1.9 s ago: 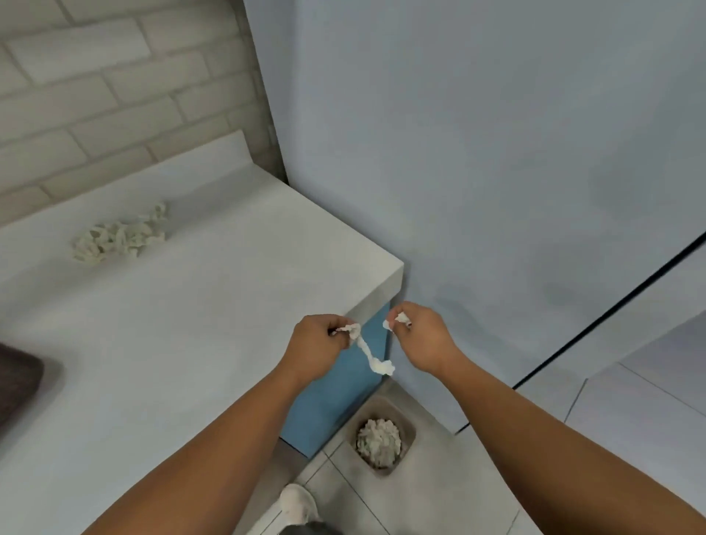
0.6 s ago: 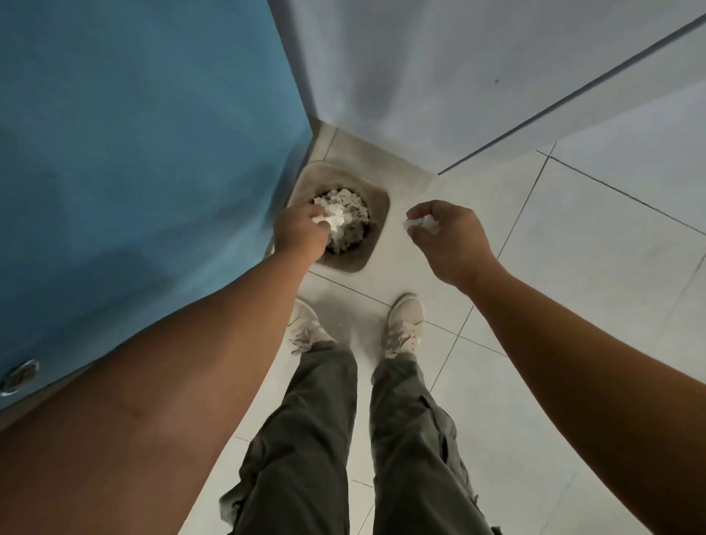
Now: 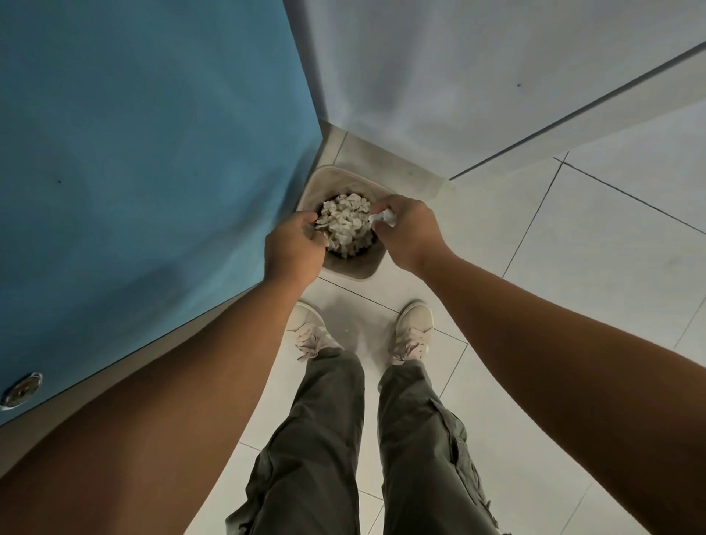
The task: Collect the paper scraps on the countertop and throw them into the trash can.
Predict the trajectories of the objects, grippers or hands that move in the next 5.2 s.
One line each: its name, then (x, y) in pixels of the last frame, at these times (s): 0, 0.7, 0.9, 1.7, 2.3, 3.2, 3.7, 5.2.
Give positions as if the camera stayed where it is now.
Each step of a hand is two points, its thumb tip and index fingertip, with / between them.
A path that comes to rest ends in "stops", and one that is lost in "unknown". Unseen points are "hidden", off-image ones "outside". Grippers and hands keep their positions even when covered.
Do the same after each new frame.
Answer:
left hand: (314, 232)/(312, 211) (319, 238)/(318, 217) (333, 228)/(325, 191) unknown
right hand: (380, 222)/(371, 213) (384, 245)/(390, 211) (399, 250)/(398, 202) unknown

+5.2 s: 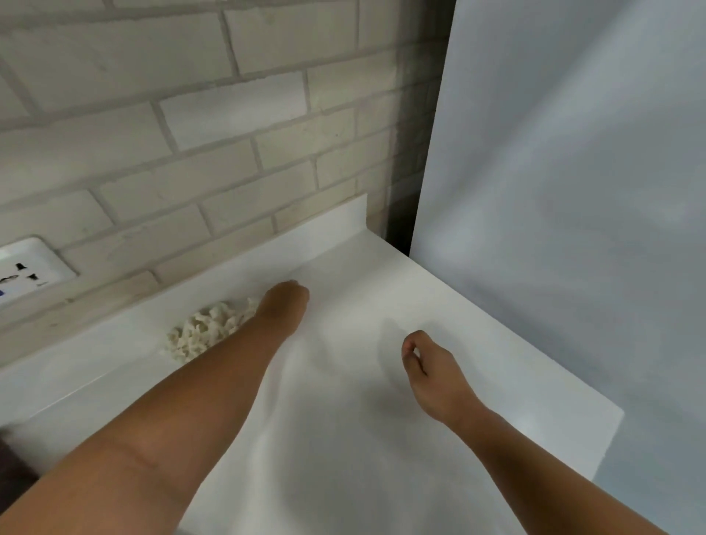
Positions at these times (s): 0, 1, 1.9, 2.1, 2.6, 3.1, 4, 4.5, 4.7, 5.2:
left hand: (295, 304)/(303, 299) (663, 532)/outside outside outside outside outside outside outside outside (335, 494)/(307, 449)
right hand: (410, 350)/(407, 358) outside/(689, 518) outside outside outside outside outside outside outside (411, 471)/(399, 423)

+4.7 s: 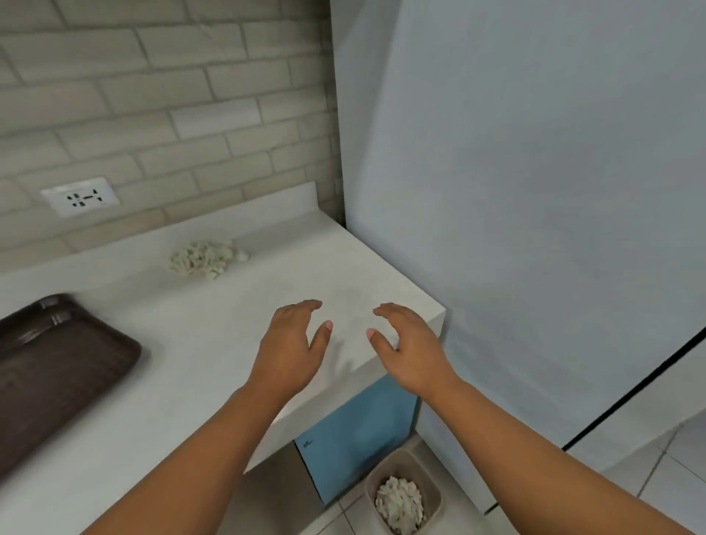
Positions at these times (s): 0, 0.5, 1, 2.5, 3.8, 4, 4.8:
small white paper scrap: (242, 256) (242, 256) (242, 256) (289, 256) hidden hidden (434, 516)
crumpled white paper scrap: hidden hidden hidden (241, 244) (417, 418) (404, 447) (409, 502)
left hand: (328, 320)/(319, 299) (221, 285)/(215, 270) (178, 279)/(175, 266) (235, 232)/(238, 241) (430, 419)/(422, 431) (414, 443)/(407, 457) (410, 485)/(409, 493)
right hand: (371, 330)/(374, 310) (266, 288)/(270, 273) (237, 262)/(243, 252) (275, 250)/(287, 262) (459, 411)/(466, 432) (451, 451)/(446, 455) (436, 515)/(428, 508)

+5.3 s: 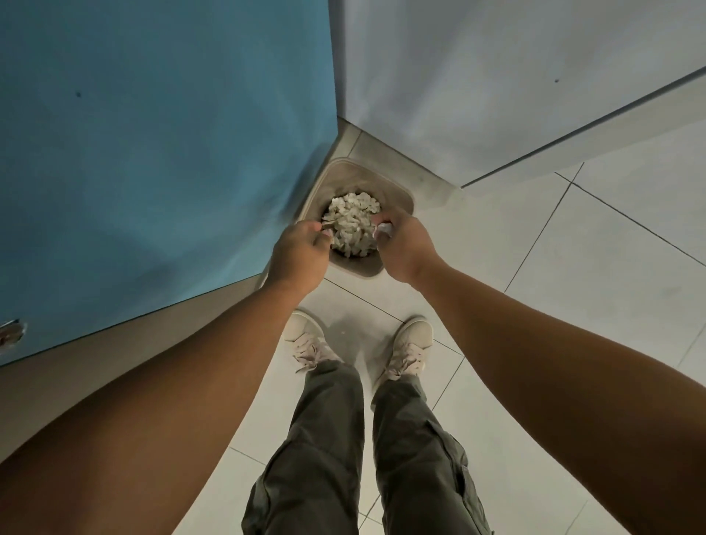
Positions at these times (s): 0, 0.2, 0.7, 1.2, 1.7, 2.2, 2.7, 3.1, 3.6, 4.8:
small white paper scrap: (383, 229) (365, 237) hidden hidden hidden hidden hidden hidden hidden hidden
left hand: (324, 231)/(321, 226) (318, 241)/(316, 234) (359, 194)/(347, 156) unknown
right hand: (382, 232)/(373, 221) (374, 232)/(370, 209) (423, 247)/(420, 179) unknown

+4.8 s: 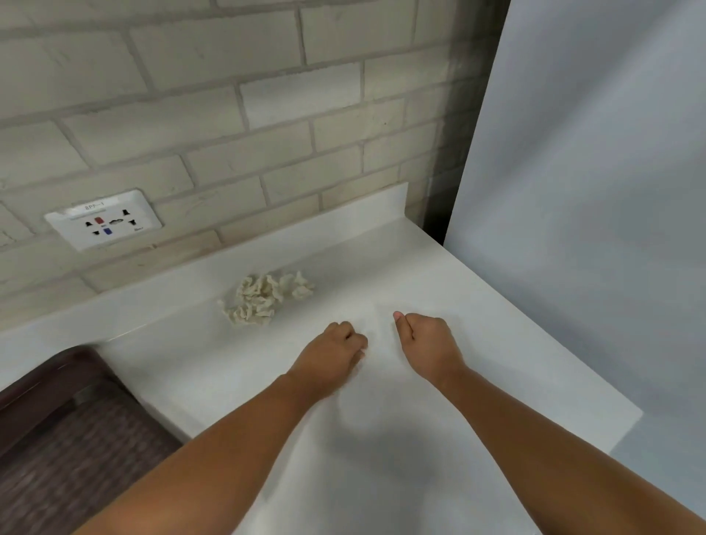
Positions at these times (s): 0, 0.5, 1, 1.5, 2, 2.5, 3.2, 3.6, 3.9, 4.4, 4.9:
left hand: (362, 353)/(362, 346) (511, 392)/(467, 421) outside outside outside outside outside outside/(651, 523) (664, 516)/(641, 450) (372, 386)/(360, 345) (258, 362)/(254, 333)
right hand: (400, 313)/(415, 342) (548, 389)/(584, 434) outside outside outside outside outside outside outside (447, 387)/(436, 344) (316, 328)/(320, 298)

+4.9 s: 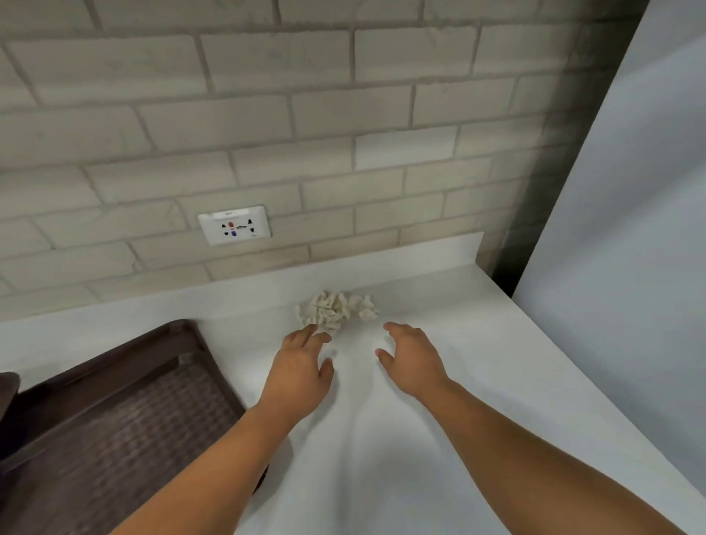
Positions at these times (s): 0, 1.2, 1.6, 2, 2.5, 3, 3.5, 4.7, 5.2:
small white paper scrap: (366, 308) (403, 330) (398, 335) (405, 344) (410, 368) (419, 389) (428, 411) hidden hidden
bunch of white paper scraps: (325, 310) (308, 315) (343, 318) (340, 326) (339, 361) (359, 393) (357, 421) outside hidden
left hand: (326, 365)/(327, 339) (346, 316)/(343, 312) (344, 309)/(341, 306) (332, 309)/(339, 303) (311, 343)/(326, 347) (346, 400)/(340, 402) (362, 394)/(351, 408) outside outside
right hand: (379, 348)/(387, 322) (407, 328)/(402, 328) (403, 332)/(396, 335) (412, 345)/(401, 342) (407, 373)/(408, 384) (405, 391)/(408, 402) (416, 404)/(424, 420) outside outside

